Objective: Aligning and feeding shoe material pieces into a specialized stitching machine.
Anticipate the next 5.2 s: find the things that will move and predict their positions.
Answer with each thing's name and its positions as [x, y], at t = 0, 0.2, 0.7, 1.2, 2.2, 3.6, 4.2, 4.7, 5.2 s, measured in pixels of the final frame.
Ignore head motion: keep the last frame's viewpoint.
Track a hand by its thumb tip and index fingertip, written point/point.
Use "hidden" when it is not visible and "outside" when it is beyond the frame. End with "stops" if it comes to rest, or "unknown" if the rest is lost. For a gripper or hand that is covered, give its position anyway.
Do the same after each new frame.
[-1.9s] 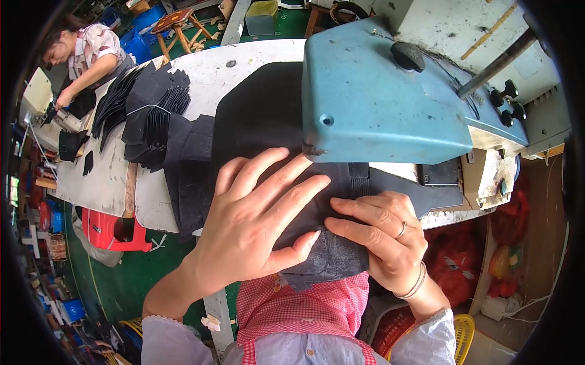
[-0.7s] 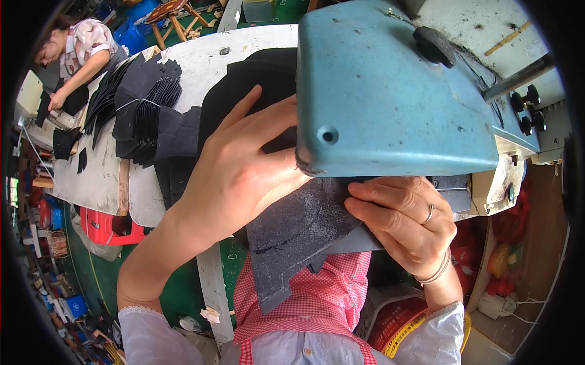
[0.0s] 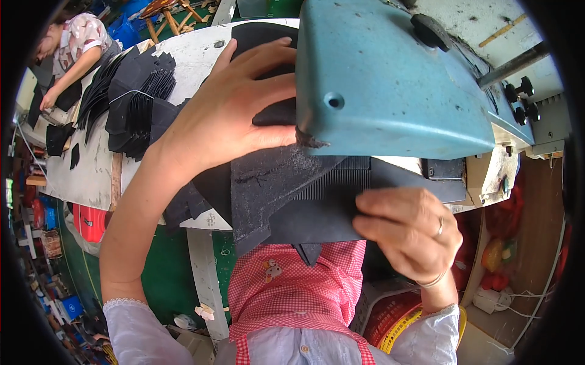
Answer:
black shoe material piece: [279, 151] [270, 129] [182, 162] [179, 157] [179, 157] [179, 157] [179, 157] hidden hidden
black shoe material piece: hidden hidden hidden [276, 294] [299, 210] [278, 151] [265, 123] [182, 163] [174, 158]
left hand: [291, 128]/[299, 94] [283, 104]/[287, 71] [180, 139]/[179, 118] [251, 301]/[237, 282] [311, 220]/[328, 162] [292, 154]/[296, 107] [266, 88]/[265, 47] [178, 147]/[173, 126] [286, 214]/[266, 174]
right hand: [366, 238]/[362, 218] [360, 277]/[353, 266] [366, 194]/[362, 191] [331, 294]/[314, 287] [353, 242]/[342, 218] [364, 212]/[351, 185] [334, 263]/[328, 258] [340, 197]/[343, 191] [352, 202]/[361, 186]

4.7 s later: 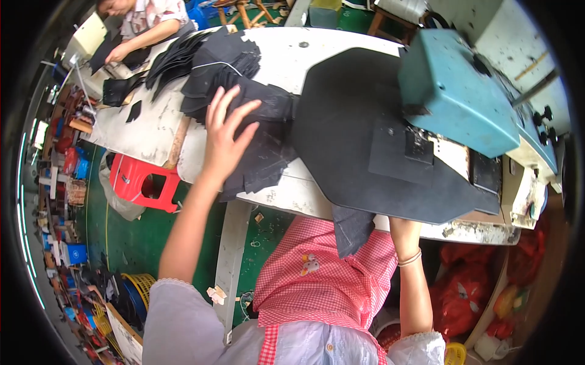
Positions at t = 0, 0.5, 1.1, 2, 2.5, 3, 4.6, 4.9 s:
black shoe material piece: hidden [356, 218] [344, 232] [354, 247] [385, 181] [389, 185] [370, 134] [358, 122]
left hand: [254, 124]/[256, 104] [342, 205]/[334, 164] [340, 281]/[348, 237] [334, 308]/[349, 325] [367, 221]/[389, 173] [371, 208]/[391, 164] [378, 125]/[383, 98] [376, 97]/[380, 78]
right hand: [388, 204]/[391, 199] [398, 210]/[409, 195] [375, 277]/[359, 257] [401, 291]/[381, 294] [414, 246]/[406, 202] [407, 237]/[404, 205] [421, 191]/[421, 175] [402, 257]/[400, 242]

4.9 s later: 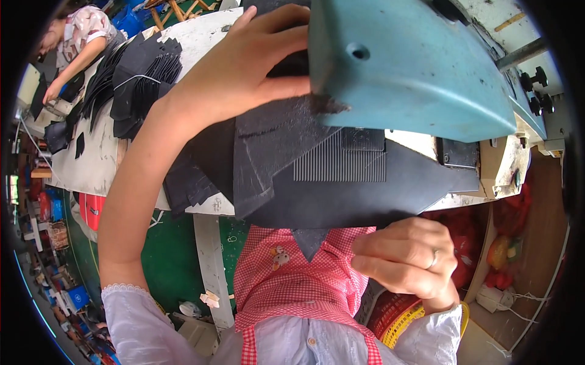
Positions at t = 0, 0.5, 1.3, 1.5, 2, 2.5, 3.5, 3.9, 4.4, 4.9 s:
black shoe material piece: [279, 114] [171, 145] [178, 139] stops
black shoe material piece: hidden hidden [304, 219] [297, 227] [309, 230] [277, 208] [314, 190] [301, 172] [289, 138] [287, 137]
left hand: [301, 74]/[305, 50] [167, 116]/[167, 102] [285, 198]/[278, 178] [278, 196]/[268, 170] [283, 206]/[270, 170] [170, 256]/[162, 237] [317, 201]/[336, 139] [309, 162]/[322, 142] [319, 161]/[321, 119] [294, 120]/[316, 81]
right hand: [362, 263]/[355, 251] [351, 192]/[350, 185] [349, 191]/[349, 182] [338, 200]/[338, 191] [342, 204]/[346, 193] [351, 253]/[348, 229] [368, 242]/[356, 224] [371, 216]/[362, 189] [370, 180]/[363, 162] [375, 175]/[368, 156]

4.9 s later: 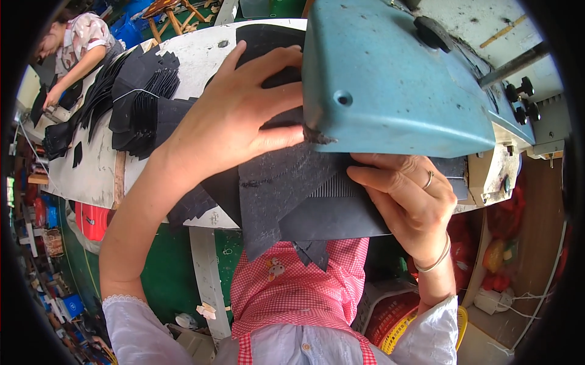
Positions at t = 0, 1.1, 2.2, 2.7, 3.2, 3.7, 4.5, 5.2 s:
black shoe material piece: [283, 155] [181, 158] [181, 158] [181, 158] [181, 158] [181, 158] [181, 158] hidden
black shoe material piece: hidden [319, 224] [297, 206] [303, 204] [300, 179] [282, 156] [235, 120] [181, 157]
left hand: [290, 137]/[310, 100] [259, 221]/[253, 186] [321, 241]/[335, 176] [314, 222]/[336, 166] [311, 197]/[329, 160] [305, 176]/[305, 133] [231, 63]/[243, 47] [214, 276]/[203, 263]
right hand: [366, 188]/[359, 171] [358, 193]/[359, 187] [363, 219]/[347, 195] [379, 248]/[354, 224] [363, 233]/[351, 204] [359, 209]/[344, 178] [348, 231]/[346, 219] [310, 288]/[287, 283]

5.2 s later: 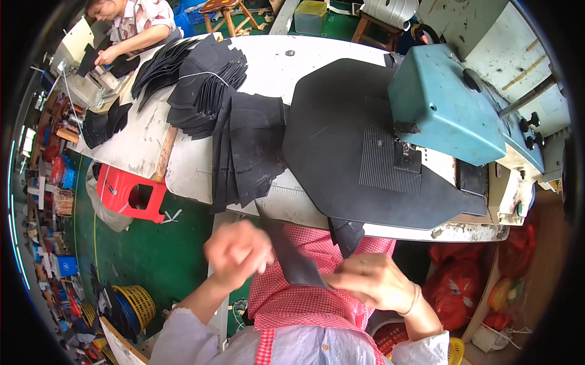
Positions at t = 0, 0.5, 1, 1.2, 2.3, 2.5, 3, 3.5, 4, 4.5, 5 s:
black shoe material piece: [294, 257] [360, 198] [365, 199] [368, 190] [354, 157] [353, 148] [298, 107] [253, 138] stops
black shoe material piece: hidden hidden hidden hidden hidden hidden hidden hidden [360, 232] [351, 196] [362, 194]
left hand: [264, 254]/[258, 239] [365, 219]/[378, 165] [365, 213]/[380, 162] [366, 207]/[381, 157] [366, 156]/[385, 120] [365, 136]/[382, 108] [297, 79]/[307, 56] [312, 208]/[314, 186] [341, 212]/[337, 199] [328, 295]/[330, 270] [359, 222]/[372, 174]
right hand: [344, 282]/[327, 273] [409, 250]/[397, 212] [398, 244]/[391, 221] [399, 242]/[394, 218] [406, 193]/[406, 175] [410, 198]/[412, 183] [377, 233]/[377, 226] [380, 206]/[377, 203] [390, 207]/[389, 201] [391, 258]/[386, 235] [405, 235]/[395, 194]

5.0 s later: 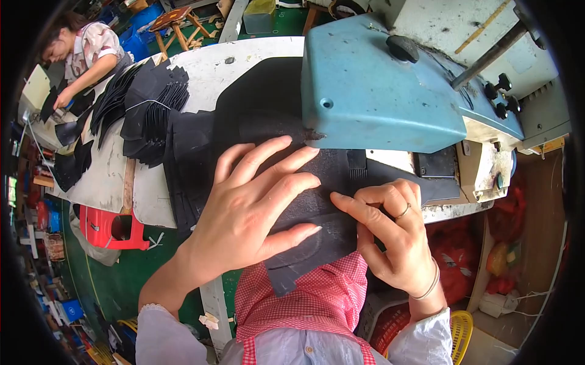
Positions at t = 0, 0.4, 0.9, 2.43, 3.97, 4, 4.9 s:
black shoe material piece: [306, 201] [303, 195] [298, 184] [225, 137] [194, 161] stops
left hand: [309, 230]/[312, 179] [307, 215]/[324, 161] [306, 176]/[325, 160] [239, 77]/[237, 64] [314, 224]/[325, 168] [315, 223]/[327, 166] [312, 190]/[326, 169]
right hand: [365, 235]/[341, 196] [360, 233]/[341, 206] [359, 229]/[353, 208] [341, 211]/[342, 200] [371, 234]/[348, 202] [371, 233]/[347, 201] [359, 240]/[349, 219]

